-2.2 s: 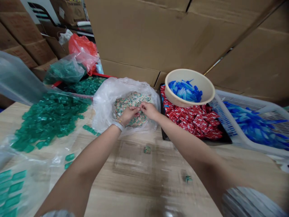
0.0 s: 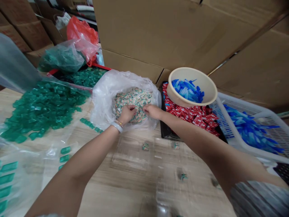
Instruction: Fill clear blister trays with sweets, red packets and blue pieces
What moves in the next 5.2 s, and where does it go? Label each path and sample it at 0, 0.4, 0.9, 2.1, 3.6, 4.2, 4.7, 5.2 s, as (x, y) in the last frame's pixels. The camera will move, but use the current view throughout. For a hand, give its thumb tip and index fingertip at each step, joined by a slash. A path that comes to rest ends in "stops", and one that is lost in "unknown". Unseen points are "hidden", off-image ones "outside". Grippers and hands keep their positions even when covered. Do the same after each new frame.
green and white wrapped sweet: hidden hidden hidden (144, 115) (143, 114) (142, 109) (184, 125) (278, 161)
left hand: (137, 109)/(138, 109) (137, 110)/(137, 110) (137, 111)/(138, 111) (142, 121)/(144, 122) (141, 122)/(144, 122) (137, 116)/(139, 116) (137, 117)/(136, 120) unknown
right hand: (146, 113)/(144, 113) (146, 114)/(142, 113) (146, 115)/(143, 115) (148, 116)/(144, 115) (146, 115)/(141, 114) (143, 115)/(141, 115) (142, 108)/(137, 108) (275, 160)/(268, 157)

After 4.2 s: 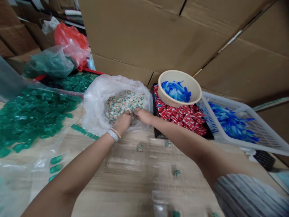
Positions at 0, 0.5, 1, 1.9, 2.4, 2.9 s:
green and white wrapped sweet: (131, 113) hidden hidden hidden (230, 153) (233, 153)
green and white wrapped sweet: (136, 112) (178, 126) (265, 155) (266, 185) (265, 186) hidden
right hand: (138, 117)/(136, 117) (136, 110)/(131, 111) (252, 149)/(247, 147) (255, 183)/(248, 178) (259, 185)/(250, 179) (247, 168)/(238, 160)

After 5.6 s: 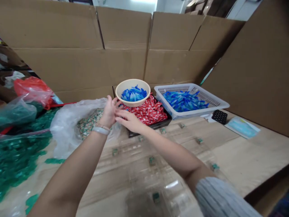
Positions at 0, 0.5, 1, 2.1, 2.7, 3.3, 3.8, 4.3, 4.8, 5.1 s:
red patterned packet: hidden hidden hidden (101, 158) (98, 153) stops
red patterned packet: hidden hidden (157, 118) (131, 143) stops
red patterned packet: hidden hidden hidden hidden (128, 157) (137, 165) stops
red patterned packet: hidden hidden hidden (86, 163) (124, 159) (139, 203) (136, 206) stops
red patterned packet: hidden hidden hidden hidden (147, 162) (200, 183) (174, 190) stops
red patterned packet: hidden hidden hidden hidden (151, 155) (207, 184) (167, 155) (167, 155) (164, 153) (164, 153)
red patterned packet: hidden hidden hidden hidden hidden hidden hidden hidden (144, 112) (157, 132)
red patterned packet: hidden hidden hidden hidden hidden hidden hidden hidden (161, 109) (181, 127)
left hand: (119, 98)/(126, 100) (135, 116)/(135, 114) unknown
right hand: (119, 112)/(118, 108) (144, 114)/(141, 114) (152, 117)/(153, 118) (100, 158)/(101, 155) (150, 164)/(150, 163) (208, 193)/(203, 190) (182, 161)/(178, 159) (172, 141)/(169, 141) (168, 111)/(165, 110) (187, 126)/(183, 124)

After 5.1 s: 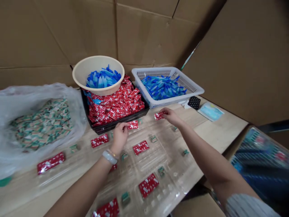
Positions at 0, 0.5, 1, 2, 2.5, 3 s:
red patterned packet: (159, 116) (152, 118) stops
red patterned packet: hidden hidden (159, 130) (177, 134) (167, 136) (161, 138)
red patterned packet: hidden hidden (198, 131) (174, 165) stops
left hand: (126, 129)/(129, 127) (138, 112)/(137, 112) (157, 122)/(158, 118) (178, 140)/(178, 135) (194, 198)/(189, 173) outside/(168, 206)
right hand: (163, 116)/(160, 114) (140, 108)/(140, 108) (198, 126)/(198, 127) (180, 128)/(179, 132) (171, 139)/(169, 131) (166, 141)/(168, 131)

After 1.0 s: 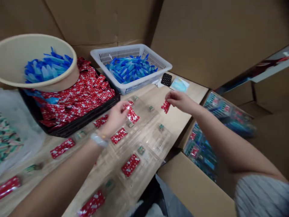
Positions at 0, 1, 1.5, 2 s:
red patterned packet: (131, 115) (150, 114) (144, 118) (139, 121)
red patterned packet: (166, 106) (153, 142) stops
left hand: (125, 107)/(127, 103) (149, 119)/(149, 115) (167, 162)/(163, 144) (150, 204)/(147, 177)
right hand: (164, 102)/(164, 103) (150, 107)/(151, 112) (147, 120)/(145, 114) (142, 123)/(144, 114)

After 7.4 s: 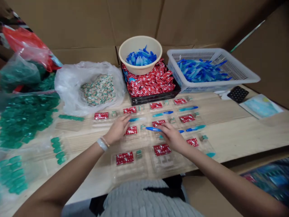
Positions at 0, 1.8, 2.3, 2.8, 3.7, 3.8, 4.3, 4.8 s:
blue and teal pen: (155, 129) hidden hidden hidden hidden hidden (134, 143) (134, 143)
bunch of blue and teal pens: hidden hidden hidden (219, 33) (185, 71) (181, 73) (164, 76) (121, 86)
blue and teal pen: hidden hidden hidden hidden (172, 60) (170, 61) (159, 73) (115, 85)
blue and teal pen: hidden hidden hidden hidden hidden hidden (176, 71) (166, 98)
left hand: (131, 125)/(136, 118) (169, 94)/(173, 91) (167, 100)/(170, 97) (173, 82)/(176, 79) (180, 70)/(178, 67) (182, 70)/(179, 69) (167, 82)/(165, 77) (126, 89)/(127, 88)

